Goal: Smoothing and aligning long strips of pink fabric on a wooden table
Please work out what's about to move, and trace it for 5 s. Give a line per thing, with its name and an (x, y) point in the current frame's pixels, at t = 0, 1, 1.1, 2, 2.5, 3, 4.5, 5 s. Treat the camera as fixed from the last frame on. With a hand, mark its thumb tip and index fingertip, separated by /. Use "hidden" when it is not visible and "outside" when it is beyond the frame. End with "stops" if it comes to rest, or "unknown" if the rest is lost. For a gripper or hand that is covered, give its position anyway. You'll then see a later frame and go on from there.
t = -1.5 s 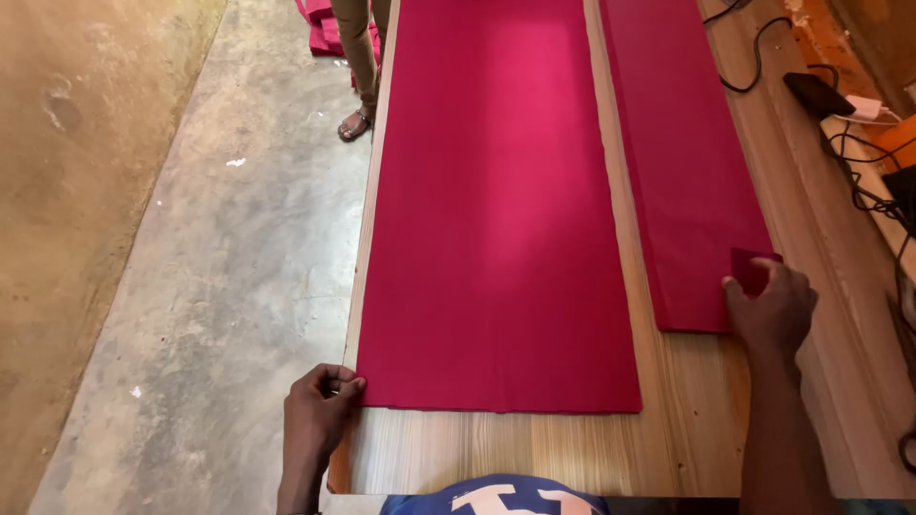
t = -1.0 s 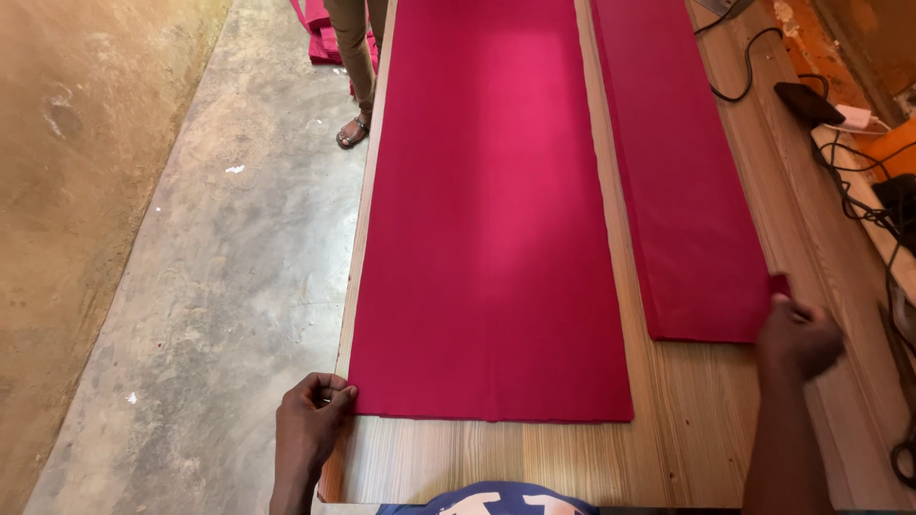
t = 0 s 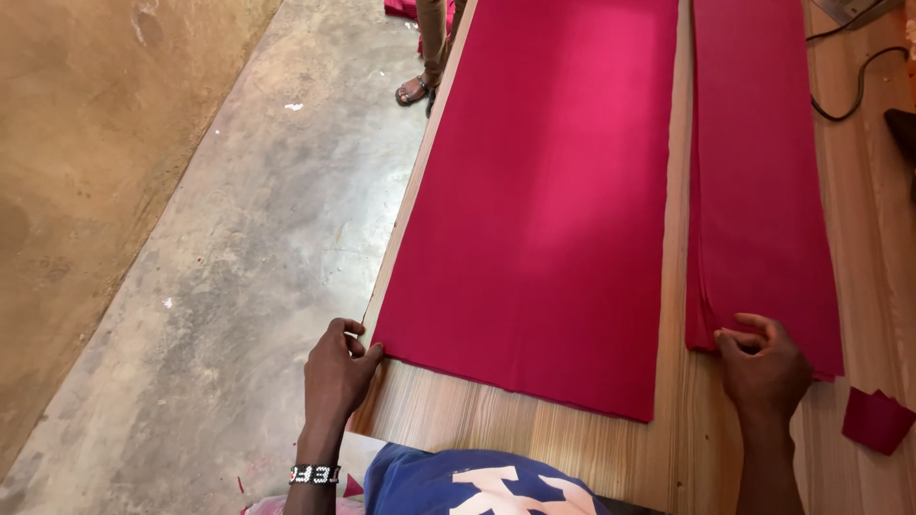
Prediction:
long pink fabric strip: (759, 179) (660, 149) (657, 147) (552, 97) (535, 92) (537, 126) (530, 135) (562, 176)
left hand: (378, 347)/(364, 337) (373, 330)/(362, 325) (373, 329)/(361, 325) (595, 240)/(566, 203) (533, 184)/(545, 186) (535, 256)/(551, 258) (415, 289)/(395, 309) (417, 317)/(398, 333)
right hand: (722, 333)/(737, 321) (734, 304)/(767, 303) (736, 301)/(770, 303) (569, 286)/(615, 268) (617, 212)/(603, 204) (619, 204)/(599, 179) (694, 282)/(678, 280) (696, 330)/(715, 348)

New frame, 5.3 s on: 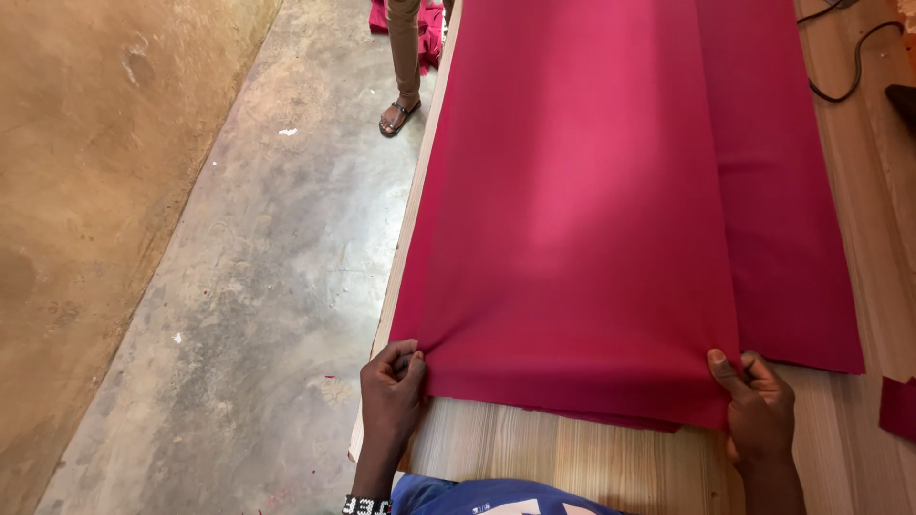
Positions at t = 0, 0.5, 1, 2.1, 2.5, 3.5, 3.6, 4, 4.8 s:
long pink fabric strip: (575, 186) (554, 183) (543, 183) (546, 191) (544, 192) (548, 197) (548, 198) (553, 174) (553, 174)
left hand: (418, 355)/(425, 349) (384, 345)/(396, 342) (382, 357)/(394, 358) (384, 353)/(389, 355) (388, 356)/(387, 360) (381, 356)/(380, 366) (382, 357)/(380, 367) (469, 302)/(443, 275) (566, 322)/(527, 260)
right hand: (713, 352)/(734, 379) (676, 370)/(681, 382) (676, 379)/(685, 402) (657, 375)/(668, 399) (654, 376)/(665, 398) (653, 396)/(674, 407) (653, 396)/(673, 407) (650, 401)/(674, 409) (584, 323)/(617, 277)

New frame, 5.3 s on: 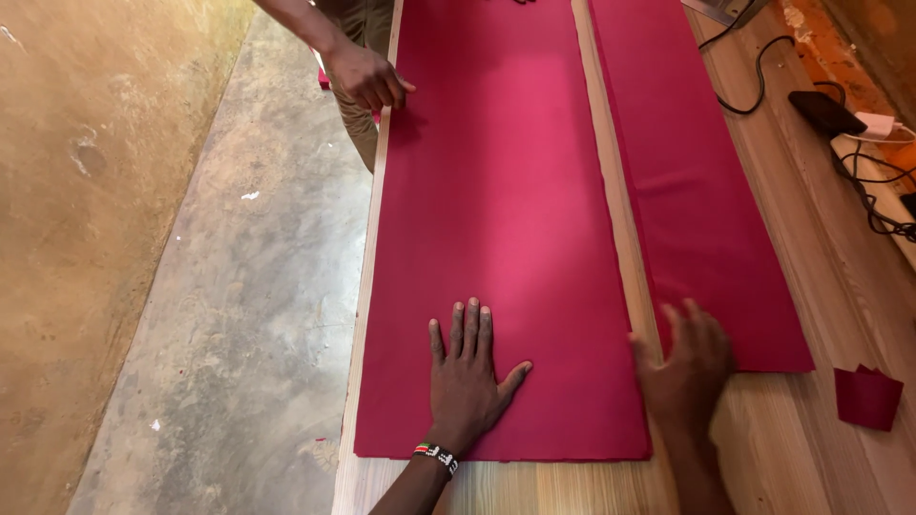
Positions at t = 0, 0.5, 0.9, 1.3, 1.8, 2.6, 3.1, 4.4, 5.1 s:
long pink fabric strip: (691, 176) (695, 183) (691, 183) (694, 180) (695, 181) (677, 172) (595, 162) (504, 178) (504, 215)
left hand: (529, 364)/(485, 308) (532, 364)/(488, 309) (530, 365)/(486, 310) (530, 364)/(486, 309) (532, 363)/(488, 308) (530, 364)/(486, 309) (527, 359)/(489, 313) (524, 314)/(506, 329) (401, 393)/(400, 396)
right hand: (634, 337)/(668, 309) (681, 344)/(703, 332) (712, 343)/(722, 327) (715, 337)/(714, 327) (700, 340)/(740, 325) (754, 328)/(778, 342) (765, 323)/(791, 340) (547, 385)/(561, 358) (669, 392)/(673, 390)

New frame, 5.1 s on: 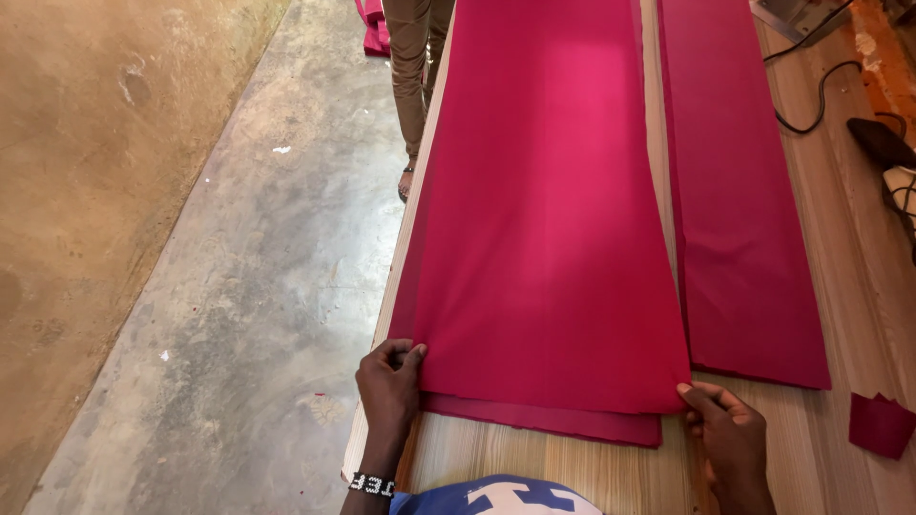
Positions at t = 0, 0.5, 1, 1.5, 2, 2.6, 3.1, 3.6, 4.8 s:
long pink fabric strip: (544, 193) (535, 209) (535, 209) (535, 210) (533, 211) (533, 212) (542, 208) stops
long pink fabric strip: (736, 186) (736, 186) (736, 186) (736, 186) (736, 186) (736, 186) (753, 202) (748, 195) (595, 214)
left hand: (422, 346)/(420, 349) (385, 366)/(387, 370) (382, 368)/(384, 374) (380, 374)/(385, 382) (379, 377)/(383, 385) (374, 381)/(381, 387) (380, 380)/(384, 385) (381, 377)/(384, 385) (477, 312)/(471, 305)
right hand: (681, 387)/(685, 386) (650, 415)/(656, 423) (649, 421)/(655, 432) (651, 427)/(655, 428) (652, 428)/(656, 428) (659, 428)/(659, 431) (707, 349)/(717, 344) (738, 348)/(739, 353) (735, 349)/(774, 375)

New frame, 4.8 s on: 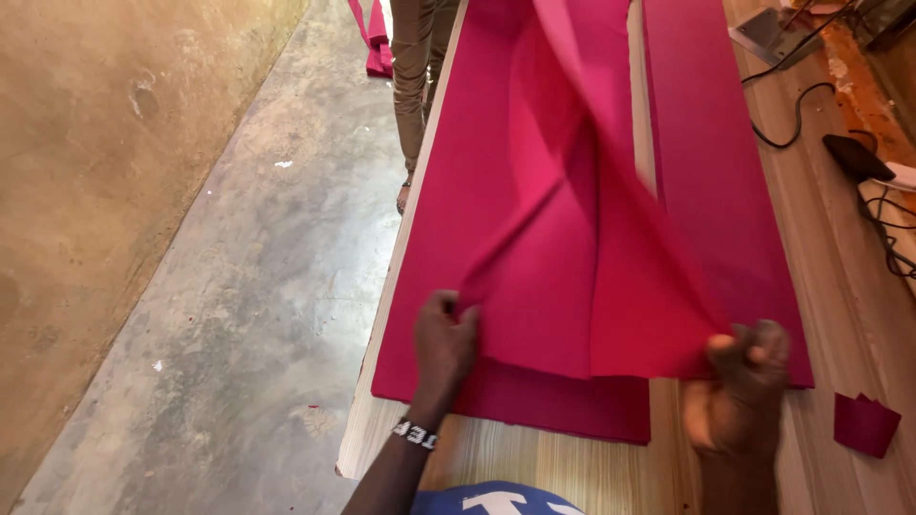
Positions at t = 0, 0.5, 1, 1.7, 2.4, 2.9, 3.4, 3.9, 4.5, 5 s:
long pink fabric strip: (580, 193) (519, 149) (490, 148) (535, 203) (535, 206) (538, 205) (532, 206) (527, 207) stops
left hand: (473, 310)/(468, 303) (542, 239)/(537, 271) (483, 263)/(475, 254) (430, 326)/(396, 361) (400, 336)/(405, 357) (402, 341)/(400, 358) (391, 343)/(392, 358) (386, 346)/(387, 363) (390, 355)/(383, 375) (384, 369)/(381, 380)
right hand: (717, 337)/(754, 362) (606, 315)/(626, 320) (546, 279)/(523, 275) (676, 334)/(669, 341) (660, 356)/(659, 387) (657, 359)/(657, 388) (644, 361)/(646, 389) (638, 361)/(641, 388) (634, 371)/(642, 390) (638, 386)/(647, 401)

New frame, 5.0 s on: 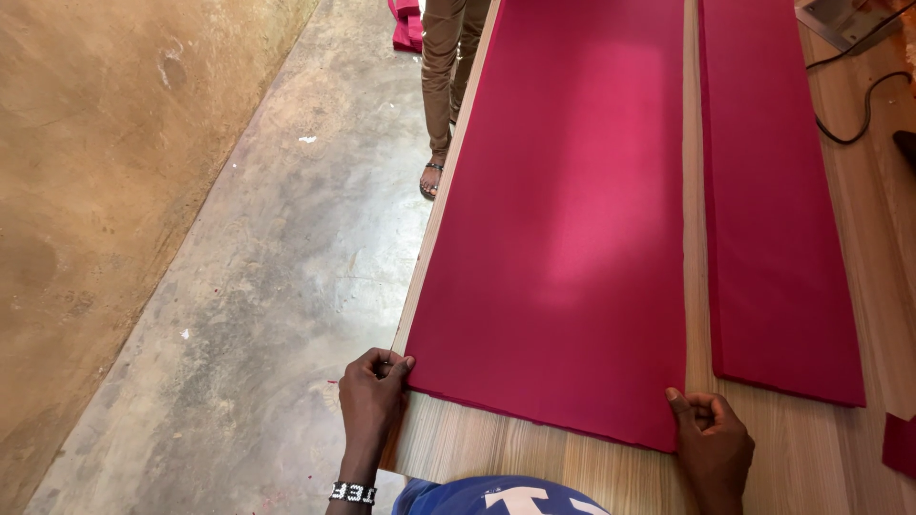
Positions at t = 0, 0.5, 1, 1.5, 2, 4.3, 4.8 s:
long pink fabric strip: (567, 205) (565, 202) (566, 199) (567, 205) (574, 204) (582, 145) (582, 145)
left hand: (410, 359)/(407, 369) (420, 364)/(403, 378) (408, 357)/(404, 375) (415, 360)/(408, 369) (425, 319)/(424, 324) (518, 102)/(501, 83) (549, 137)/(526, 102)

